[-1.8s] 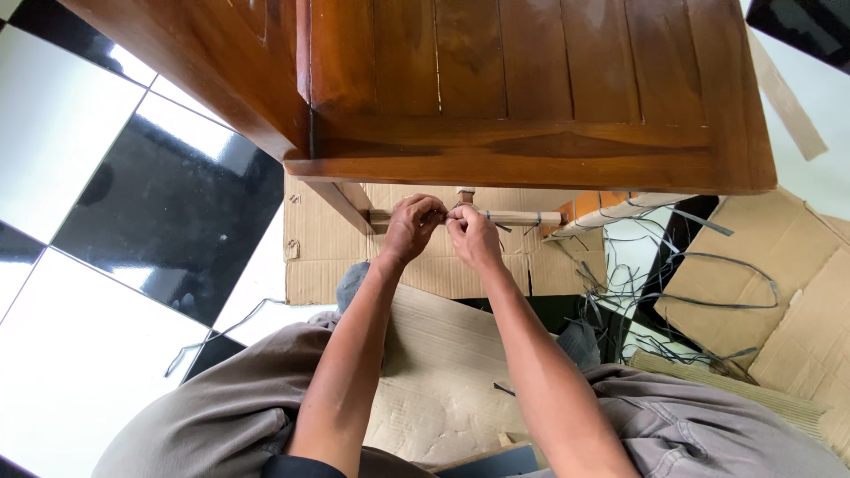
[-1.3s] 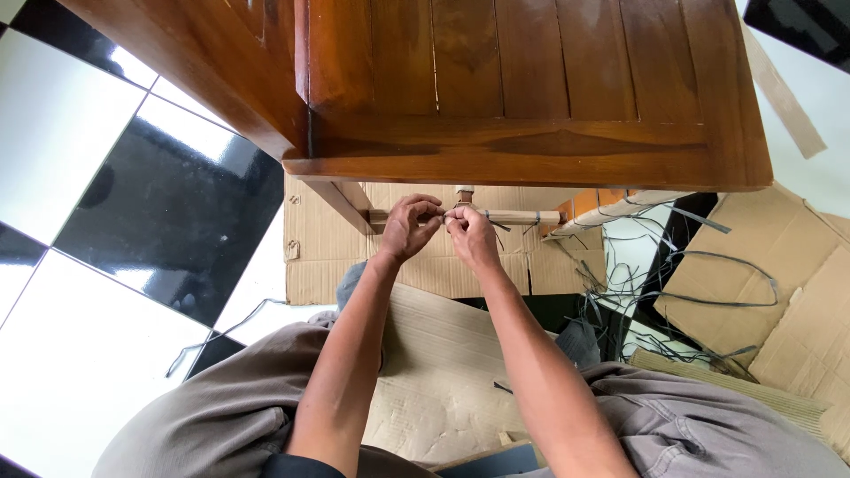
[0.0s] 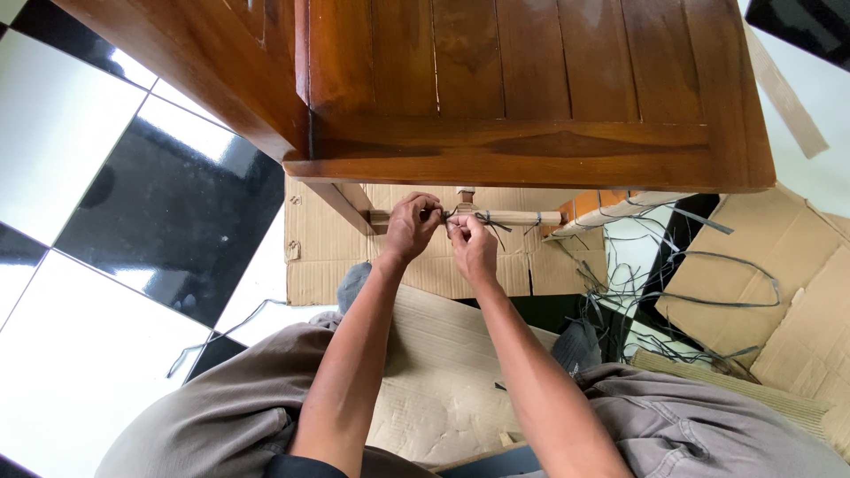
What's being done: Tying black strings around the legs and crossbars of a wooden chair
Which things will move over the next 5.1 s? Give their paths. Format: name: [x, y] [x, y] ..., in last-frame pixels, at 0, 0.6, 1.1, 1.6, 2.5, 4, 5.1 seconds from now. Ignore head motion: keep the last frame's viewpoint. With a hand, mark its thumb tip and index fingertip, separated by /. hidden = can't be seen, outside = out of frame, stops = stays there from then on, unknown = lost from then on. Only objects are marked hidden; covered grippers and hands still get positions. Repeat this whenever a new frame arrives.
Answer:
varnished wooden chair: [460, 114] [460, 114] [460, 114] [460, 114] [460, 114] [473, 62] [472, 77]
short black string: [444, 216] [446, 221] [446, 222] [446, 222] [462, 201] stops
left hand: [438, 212]/[441, 211] [437, 214]/[437, 213] [442, 214]/[439, 213] [443, 213]/[438, 213] [429, 231]/[432, 196] [371, 169]/[355, 148] [418, 257]/[418, 261]
right hand: [450, 229]/[448, 224] [448, 239]/[448, 240] [447, 239]/[450, 250] [445, 244]/[448, 255] [450, 265]/[456, 276] [621, 128]/[665, 127] [575, 243]/[589, 235]

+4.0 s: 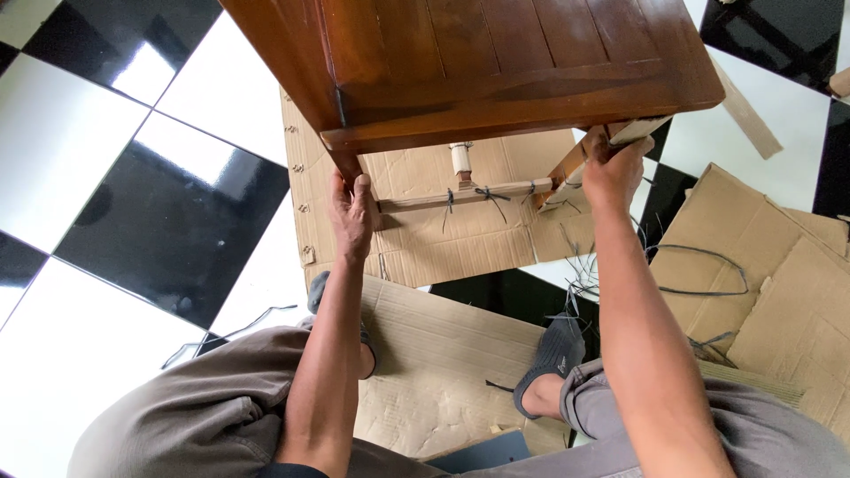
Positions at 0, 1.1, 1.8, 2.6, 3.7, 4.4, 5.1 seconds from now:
varnished wooden chair: [458, 76] [472, 96] stops
short black string: hidden hidden [584, 291] [561, 292] [448, 274] [438, 262] [441, 270]
left hand: [368, 176]/[353, 157] [411, 263]/[411, 268] [507, 318]/[506, 316] [506, 317]/[502, 314] [450, 267]/[449, 273] [442, 259]/[441, 262] [430, 248]/[429, 251]
right hand: [594, 139]/[632, 138] [559, 249]/[572, 242] [584, 302]/[583, 298] [550, 293]/[553, 289] [476, 321]/[477, 318] [442, 271]/[440, 271] [439, 261]/[438, 267]

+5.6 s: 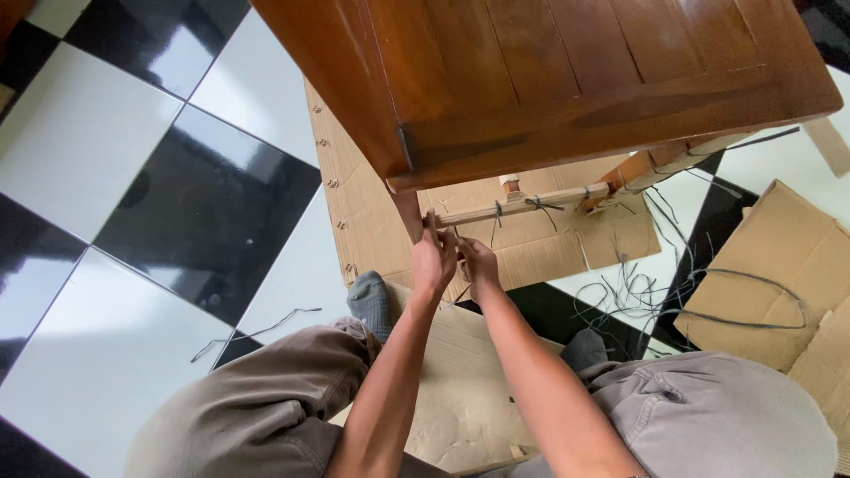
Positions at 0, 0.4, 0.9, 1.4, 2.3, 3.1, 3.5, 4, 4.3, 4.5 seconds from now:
short black string: [456, 246] [448, 237] [451, 231] [441, 237] [445, 220] [454, 220] [456, 230] [460, 232] [458, 227] [451, 228]
left hand: [448, 235]/[431, 213] [451, 229]/[437, 210] [448, 222]/[449, 218] [437, 233]/[435, 234] [453, 238]/[452, 240] [458, 239]/[453, 241] [464, 247]/[459, 249] [466, 251]/[463, 250] [465, 249]/[459, 249] [459, 249]/[456, 252]
right hand: [457, 240]/[455, 241] [440, 236]/[439, 226] [444, 256]/[434, 237] [447, 255]/[444, 250] [440, 201]/[437, 209] [472, 204]/[462, 223] [459, 241]/[472, 218] [460, 243]/[457, 227] [463, 240]/[456, 234] [457, 241]/[454, 240]

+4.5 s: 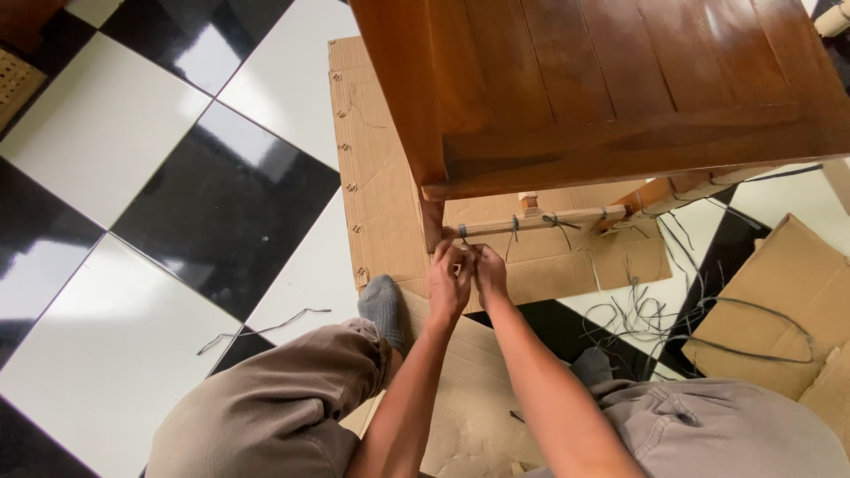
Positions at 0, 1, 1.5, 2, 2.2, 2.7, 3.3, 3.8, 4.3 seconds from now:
left hand: [473, 257]/[469, 260] [449, 242]/[449, 243] [454, 243]/[451, 246] [463, 262]/[462, 258] [463, 254]/[459, 255] [460, 235]/[459, 239] [447, 233]/[455, 244] [449, 232]/[448, 242] [452, 240]/[458, 237]
right hand: [468, 250]/[464, 249] [452, 259]/[451, 269] [465, 239]/[467, 245] [464, 236]/[462, 236] [466, 237]/[465, 235] [462, 237]/[456, 231] [459, 238]/[459, 239] [456, 239]/[461, 238] [455, 238]/[454, 238]

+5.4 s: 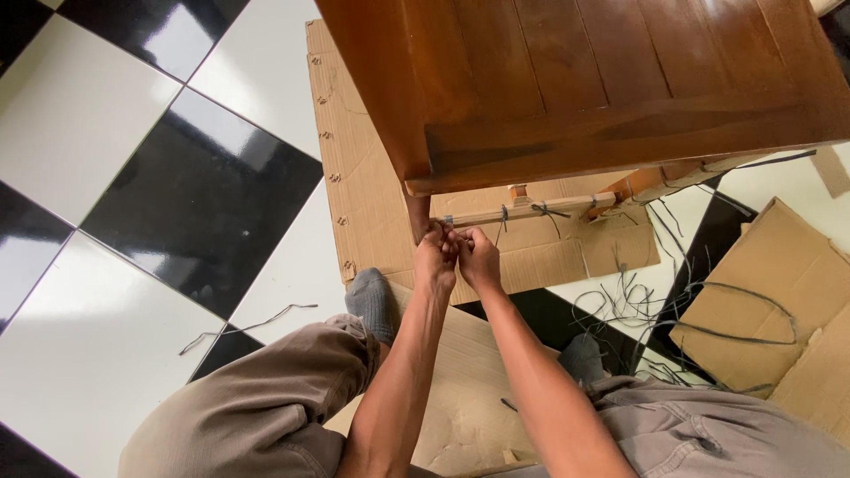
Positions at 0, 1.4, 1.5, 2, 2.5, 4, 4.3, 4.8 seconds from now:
right hand: [456, 240]/[455, 241] [452, 233]/[449, 226] [447, 232]/[448, 223] [456, 228]/[455, 227] [454, 227]/[454, 228] [454, 231]/[452, 226] [454, 231]/[452, 227] [457, 226]/[460, 221]

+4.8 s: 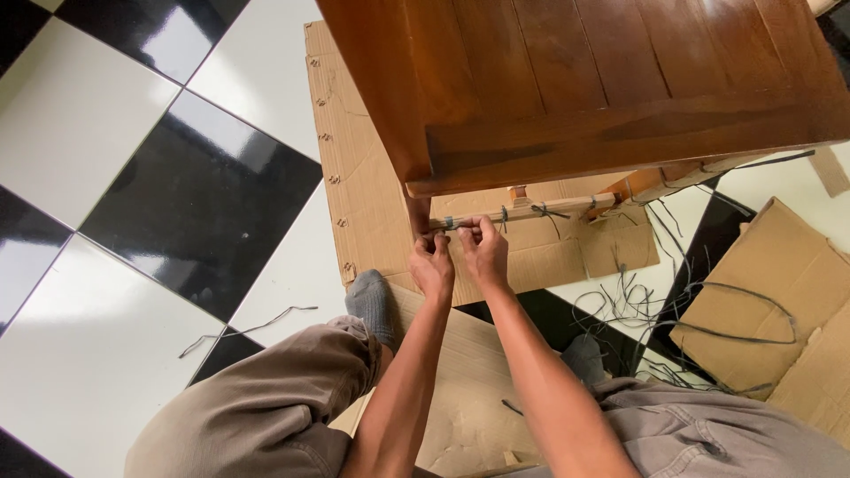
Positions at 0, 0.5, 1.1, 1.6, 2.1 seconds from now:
left hand: [441, 234]/[444, 239] [440, 233]/[444, 237] [434, 243]/[436, 241] [462, 266]/[465, 269] [480, 306]/[479, 305]
right hand: [457, 230]/[460, 226] [468, 221]/[478, 217] [477, 232]/[483, 226] [493, 270]/[492, 269] [511, 301]/[509, 298]

